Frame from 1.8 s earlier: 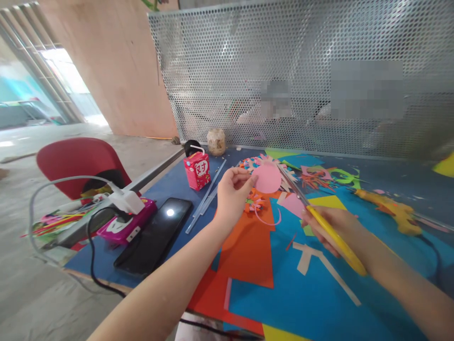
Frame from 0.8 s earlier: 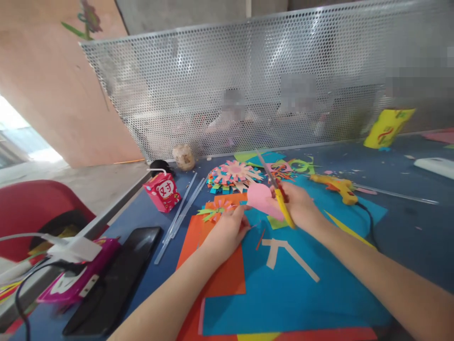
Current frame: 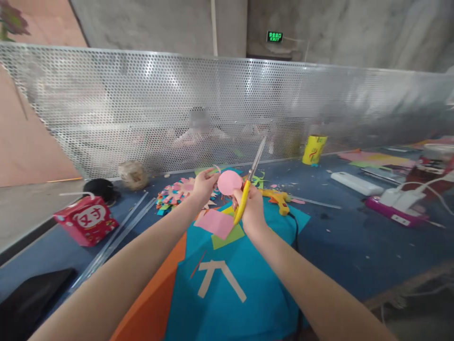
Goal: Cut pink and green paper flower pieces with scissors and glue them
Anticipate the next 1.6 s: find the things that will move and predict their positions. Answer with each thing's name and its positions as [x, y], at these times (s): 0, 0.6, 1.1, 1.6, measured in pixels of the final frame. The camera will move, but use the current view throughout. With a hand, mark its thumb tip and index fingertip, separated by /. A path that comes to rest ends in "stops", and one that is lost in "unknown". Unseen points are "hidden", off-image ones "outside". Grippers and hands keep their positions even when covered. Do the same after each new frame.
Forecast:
yellow-handled scissors: [248, 183] [245, 181] [215, 208] [232, 233]
pink paper circle: [229, 183] [228, 182] [188, 213] [182, 222]
left hand: [222, 170]/[217, 166] [213, 176]/[219, 181] [188, 216]/[188, 221] [169, 231]/[162, 245]
right hand: [230, 184]/[233, 190] [229, 183]/[231, 189] [200, 228]/[214, 221] [220, 242]/[221, 241]

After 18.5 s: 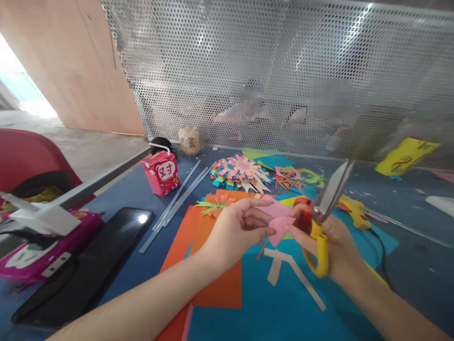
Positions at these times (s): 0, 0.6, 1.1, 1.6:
yellow-handled scissors: [319, 220] [323, 221] [324, 222] [314, 228]
pink paper circle: [278, 221] [277, 224] [274, 229] [268, 232]
left hand: [277, 234]/[272, 206] [281, 239]/[275, 219] [277, 244]/[276, 218] [279, 243]/[276, 215]
right hand: [285, 226]/[292, 223] [282, 228]/[287, 226] [282, 230]/[288, 231] [277, 231]/[285, 228]

